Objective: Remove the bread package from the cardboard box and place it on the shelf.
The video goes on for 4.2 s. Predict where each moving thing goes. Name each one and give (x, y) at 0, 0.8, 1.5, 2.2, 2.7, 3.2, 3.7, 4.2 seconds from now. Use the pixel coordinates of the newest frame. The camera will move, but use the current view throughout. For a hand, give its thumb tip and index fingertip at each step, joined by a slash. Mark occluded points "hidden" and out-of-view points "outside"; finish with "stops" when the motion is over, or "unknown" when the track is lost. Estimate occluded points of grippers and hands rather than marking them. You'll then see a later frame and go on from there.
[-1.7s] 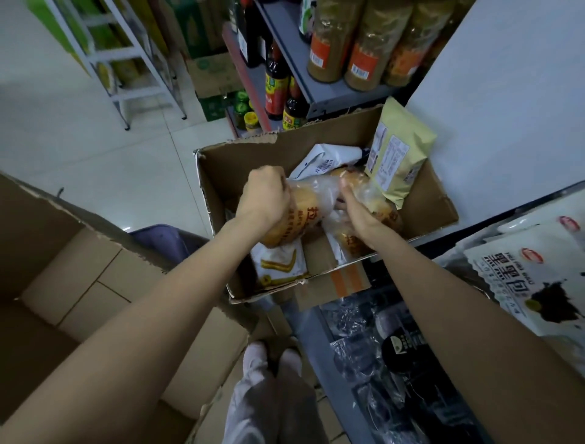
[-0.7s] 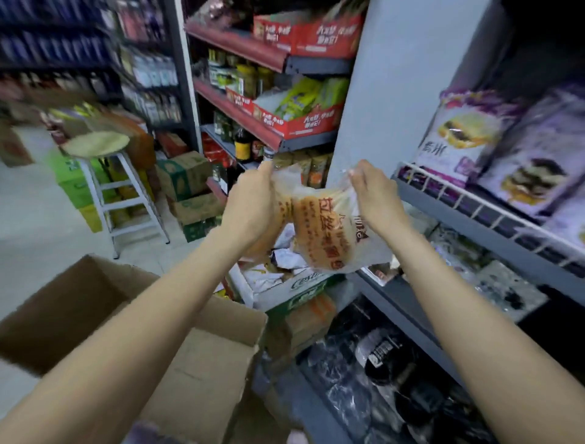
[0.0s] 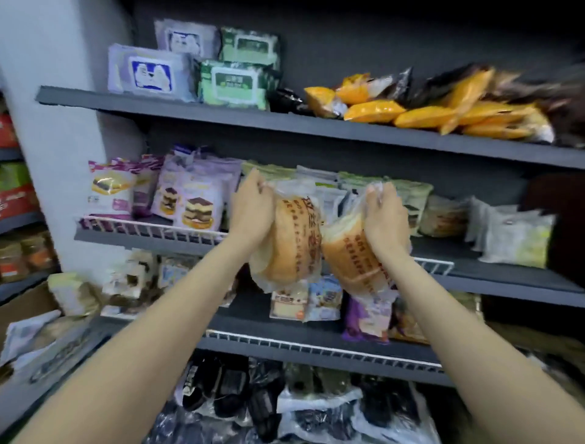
clear bag of golden bread: (291, 238) (440, 207) (474, 206) (490, 237) (493, 241) stops
clear bag of golden bread: (356, 252) (479, 220) (535, 208) stops
left hand: (264, 183)/(264, 193) (395, 180)/(396, 182) (423, 194)/(433, 195) (456, 244)/(441, 225) (388, 208)/(384, 205) (126, 241)/(120, 248) outside (13, 332)/(6, 334)
right hand: (376, 182)/(374, 195) (444, 200)/(437, 187) (468, 195)/(454, 185) (476, 253)/(463, 215) (409, 207)/(399, 199) (151, 240)/(141, 241) (30, 308)/(37, 311) (52, 327)/(61, 316)

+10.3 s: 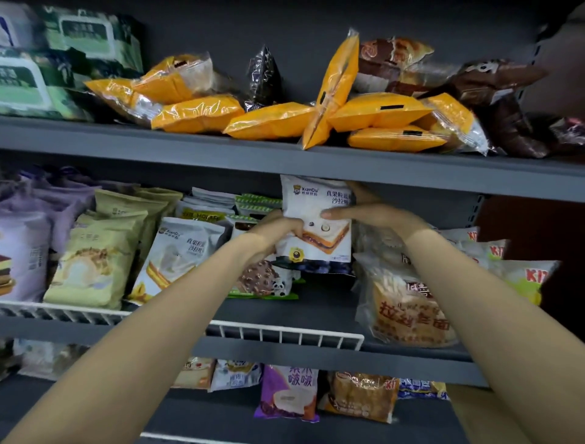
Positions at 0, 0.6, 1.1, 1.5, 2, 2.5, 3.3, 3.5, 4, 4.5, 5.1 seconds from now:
white and blue toast packet: (316, 224) (331, 221) (326, 249) (342, 234) hidden hidden hidden hidden hidden hidden hidden
white and blue toast packet: hidden hidden hidden hidden hidden outside outside outside outside outside (54, 310)
pale yellow bread packet: outside outside outside outside outside outside outside outside outside outside (166, 302)
left hand: (307, 233)/(305, 224) (281, 276)/(289, 216) (278, 274)/(292, 212) (242, 227)/(247, 213) outside outside outside outside outside outside outside
right hand: (318, 215)/(323, 183) (337, 207)/(344, 191) (334, 238)/(329, 212) (278, 224)/(269, 213) outside outside outside outside outside outside (152, 293)/(199, 285)

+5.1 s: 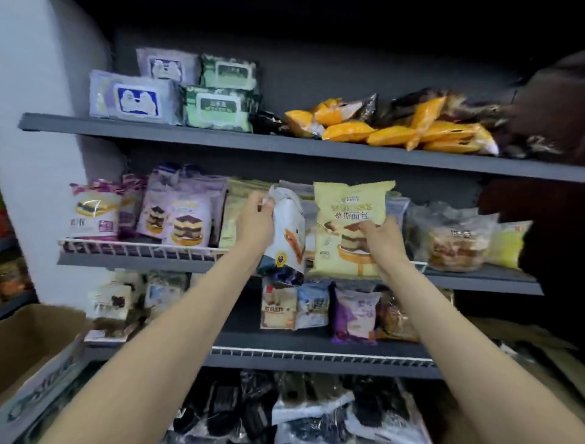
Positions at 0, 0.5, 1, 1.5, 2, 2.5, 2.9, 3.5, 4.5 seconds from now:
white and blue toast packet: (285, 236) (351, 227) (352, 225) (388, 212) (377, 239) (389, 233) (389, 233) hidden hidden
pale yellow bread packet: (350, 229) (403, 211) (399, 220) (408, 200) (408, 200) (408, 200) hidden hidden hidden
white and yellow toast packet: (52, 380) (52, 380) (52, 380) (52, 380) (52, 380) (52, 380) (52, 380) (52, 380) (65, 387)
left hand: (267, 200)/(267, 210) (342, 199)/(351, 205) (345, 196)/(350, 200) (369, 213)/(359, 197) (359, 243)/(364, 210) (343, 217)/(340, 211) (198, 230)/(191, 233) outside outside
right hand: (354, 220)/(362, 222) (418, 214)/(433, 185) (395, 211)/(395, 196) (405, 192)/(425, 169) (397, 227)/(387, 198) (365, 214)/(357, 203) (220, 236)/(213, 235) (17, 340)/(19, 346) (31, 394)/(33, 395)

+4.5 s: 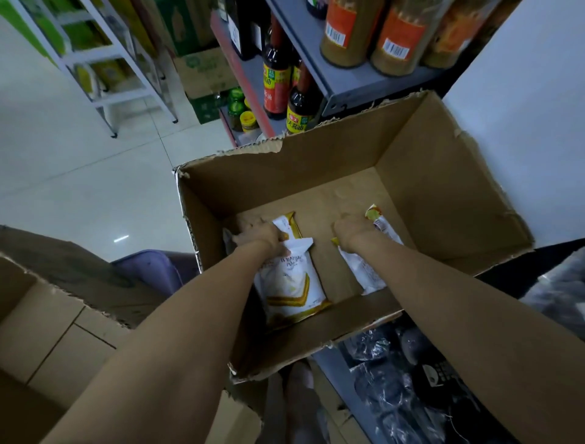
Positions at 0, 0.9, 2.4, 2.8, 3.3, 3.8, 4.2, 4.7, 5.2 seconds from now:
white and yellow toast packet: (370, 252) (424, 348) hidden hidden hidden hidden hidden hidden hidden
white and yellow toast packet: (291, 282) (299, 304) hidden hidden hidden hidden hidden hidden hidden
white and yellow toast packet: (270, 233) (158, 309) hidden hidden hidden hidden hidden hidden hidden
left hand: (293, 253)/(281, 240) (250, 221)/(237, 271) unknown
right hand: (342, 232)/(341, 225) (475, 198)/(460, 169) unknown

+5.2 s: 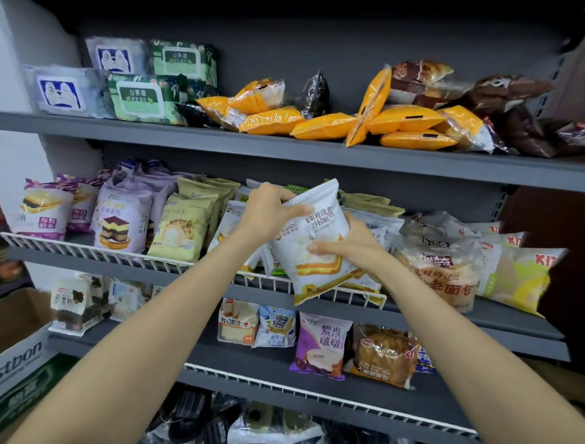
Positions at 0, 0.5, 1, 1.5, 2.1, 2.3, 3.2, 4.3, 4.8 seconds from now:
white and yellow toast packet: (315, 243) (335, 237) (353, 253) (356, 264) hidden hidden hidden hidden hidden
white and yellow toast packet: (277, 252) (283, 225) (283, 213) (320, 226) (357, 247) (354, 247) (360, 250) (353, 256) (353, 256)
yellow and clear pineapple bread bag: (516, 276) (516, 276) (516, 276) (516, 276) (516, 276) (516, 276) (516, 276) (507, 266) (510, 262)
left hand: (315, 205)/(281, 216) (299, 226)/(292, 222) (273, 211)/(267, 211) (311, 211)/(299, 197) (347, 279)/(315, 223) (344, 281)/(323, 246) (355, 252)/(344, 204) (509, 286)/(486, 230) (505, 283)/(486, 226)
right hand: (307, 248)/(319, 222) (333, 237)/(338, 224) (355, 257)/(376, 209) (363, 239)/(377, 207) (354, 262)/(385, 240) (351, 273)/(382, 236) (363, 255)/(397, 210) (514, 287)/(506, 233) (500, 280)/(503, 229)

